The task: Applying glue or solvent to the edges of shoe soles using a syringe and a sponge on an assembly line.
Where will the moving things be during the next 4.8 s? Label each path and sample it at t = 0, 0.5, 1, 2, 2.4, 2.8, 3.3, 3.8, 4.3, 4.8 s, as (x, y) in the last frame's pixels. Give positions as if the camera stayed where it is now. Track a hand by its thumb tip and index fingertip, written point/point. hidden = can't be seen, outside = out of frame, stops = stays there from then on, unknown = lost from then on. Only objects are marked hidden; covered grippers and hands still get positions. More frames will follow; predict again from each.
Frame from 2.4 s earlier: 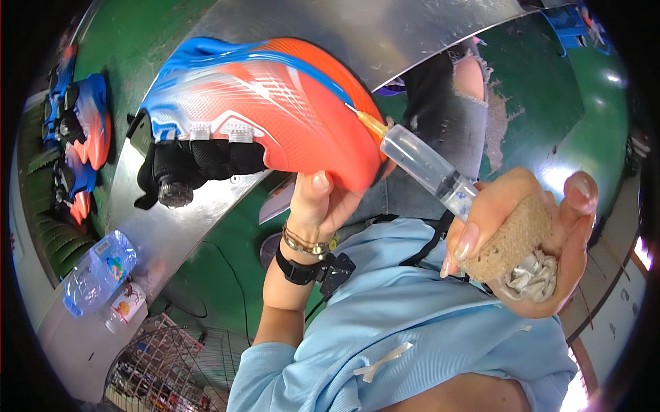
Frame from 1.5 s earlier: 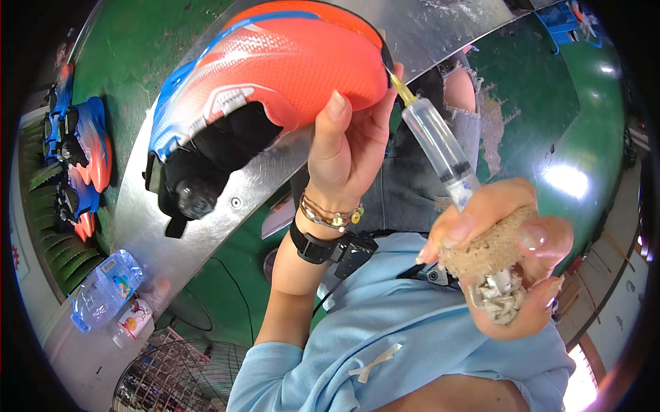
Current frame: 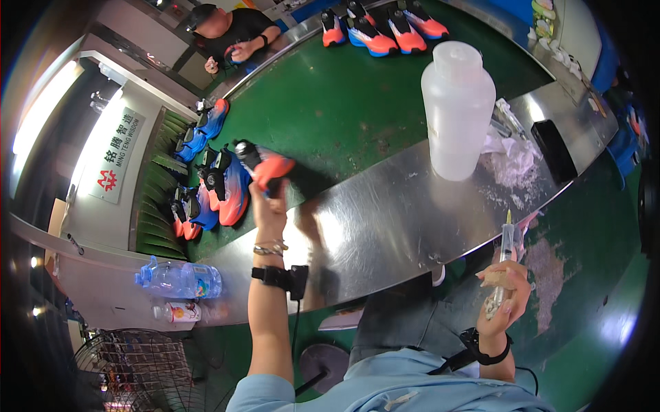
syringe with sponge pad: (504, 263) (512, 210) (498, 206) (514, 218) (501, 252) (407, 348) (397, 320) (377, 285) (393, 299) (398, 294)
coral and blue sneaker: (264, 168) (233, 175) stops
coral and blue sneaker: (371, 37) (371, 37) (371, 37) (298, 313) (244, 309) (293, 303) (299, 277) (292, 250) (305, 245) (312, 242)
left hand: (254, 181)/(266, 177) (227, 128)/(190, 120) (357, 55)/(369, 66) (286, 353)/(291, 342) (232, 273)/(229, 238) (311, 315)/(276, 242) (290, 304)/(272, 209) (249, 224)/(248, 174) (231, 187)/(248, 159) (243, 182)/(252, 170)
right hand: (506, 304)/(509, 270) (502, 234)/(512, 206) (482, 234)/(488, 213) (527, 216)/(523, 195) (537, 268)/(517, 219) (465, 397)/(447, 391) (448, 360)/(437, 360) (438, 291)/(399, 289) (438, 295)/(398, 293) (434, 288)/(403, 278)

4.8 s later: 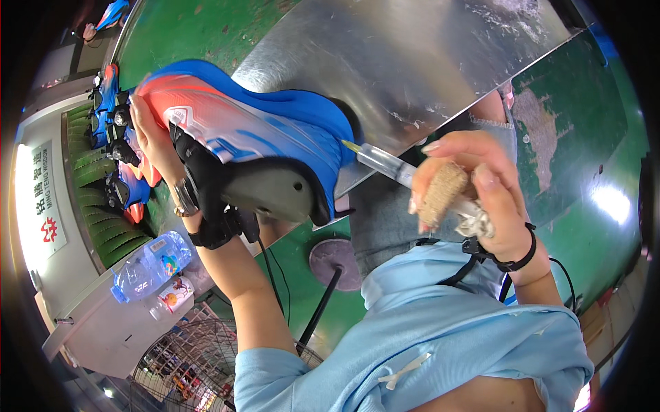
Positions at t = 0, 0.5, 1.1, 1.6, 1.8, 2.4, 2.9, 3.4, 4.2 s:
syringe with sponge pad: (423, 183) (375, 159) (407, 214) (487, 251) (489, 255) (505, 239) (457, 234) (581, 167) (515, 46)
coral and blue sneaker: (253, 139) (251, 154) (302, 175) (320, 158) (314, 153) (321, 118) (293, 85) (241, 75) (150, 100)
left hand: (142, 114)/(152, 93) (193, 226)/(202, 214) (320, 264)/(328, 230) (362, 224)/(377, 159) (368, 207)/(380, 127) (367, 136)/(392, 75) (334, 82)/(377, 73) (263, 73)/(310, 60) (243, 113)/(251, 91)
right hand: (486, 163)/(422, 150) (431, 123)/(376, 127) (470, 175)/(412, 168) (570, 262)/(543, 227) (593, 279)/(560, 246) (574, 330)/(537, 285) (484, 316)/(484, 273) (605, 232)/(596, 168) (521, 32)/(520, 20)

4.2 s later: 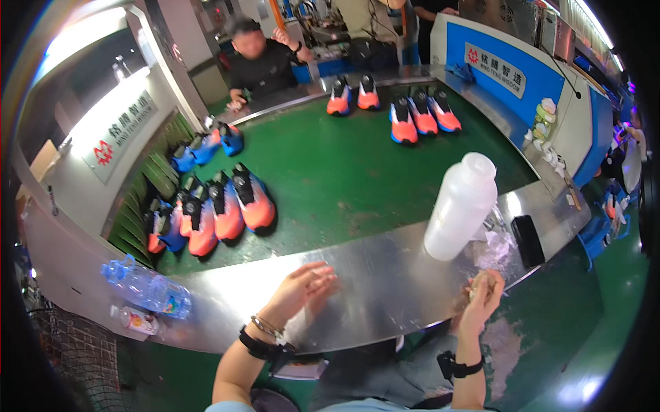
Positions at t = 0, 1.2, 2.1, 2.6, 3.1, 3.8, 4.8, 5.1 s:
syringe with sponge pad: (478, 286) hidden (471, 286) (474, 288) (464, 303) (441, 303) (399, 319) (398, 331)
coral and blue sneaker: (402, 122) (402, 122) (319, 290) (286, 323) (337, 297) (364, 277) (337, 278) (334, 278)
left hand: (314, 269)/(322, 260) (394, 128)/(393, 139) (289, 338)/(299, 335) (234, 311)/(226, 296) (346, 298)/(334, 249) (366, 292)/(362, 236) (306, 256)/(301, 210) (304, 253)/(289, 206)
right hand: (485, 277)/(489, 269) (470, 305)/(484, 291) (474, 281)/(480, 269) (483, 285)/(482, 272) (532, 322)/(485, 319) (513, 276)/(486, 326) (447, 307)/(417, 320) (444, 319)/(411, 336)

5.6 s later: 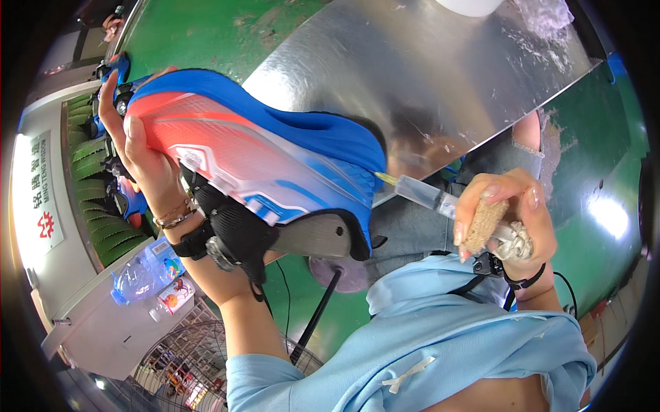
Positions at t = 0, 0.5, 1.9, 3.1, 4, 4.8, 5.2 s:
syringe with sponge pad: (459, 213) (429, 176) (500, 308) (517, 262) (596, 180) (572, 85) (546, 136)
coral and blue sneaker: (258, 165) (272, 149) (337, 189) (354, 95) (176, 67) (162, 86) (162, 86)
left hand: (134, 109)/(119, 73) (188, 161)/(181, 147) (408, 253)/(422, 171) (431, 116)/(450, 107) (179, 100)/(188, 96) outside outside
right hand: (547, 184)/(471, 197) (488, 154)/(418, 150) (569, 342)/(559, 305) (550, 342)/(533, 310) (610, 219)/(606, 178) (591, 87)/(582, 67) (554, 120)/(557, 108)

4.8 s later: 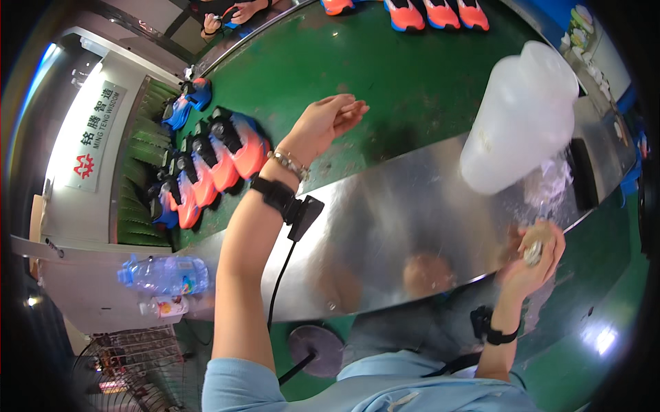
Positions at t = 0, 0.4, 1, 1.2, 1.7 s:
syringe with sponge pad: (536, 242) (507, 281) (497, 266) (506, 243) (522, 236)
coral and blue sneaker: (404, 14) (404, 14) (386, 28) (362, 76) (303, 314)
left hand: (347, 99)/(355, 101) (383, 35)/(396, 49) (381, 43)/(384, 51) (333, 106)/(348, 108) (266, 342)/(269, 333)
right hand: (552, 241)/(551, 225) (517, 268)/(524, 258) (511, 251)/(521, 237) (519, 240)/(526, 223) (540, 240)/(538, 217)

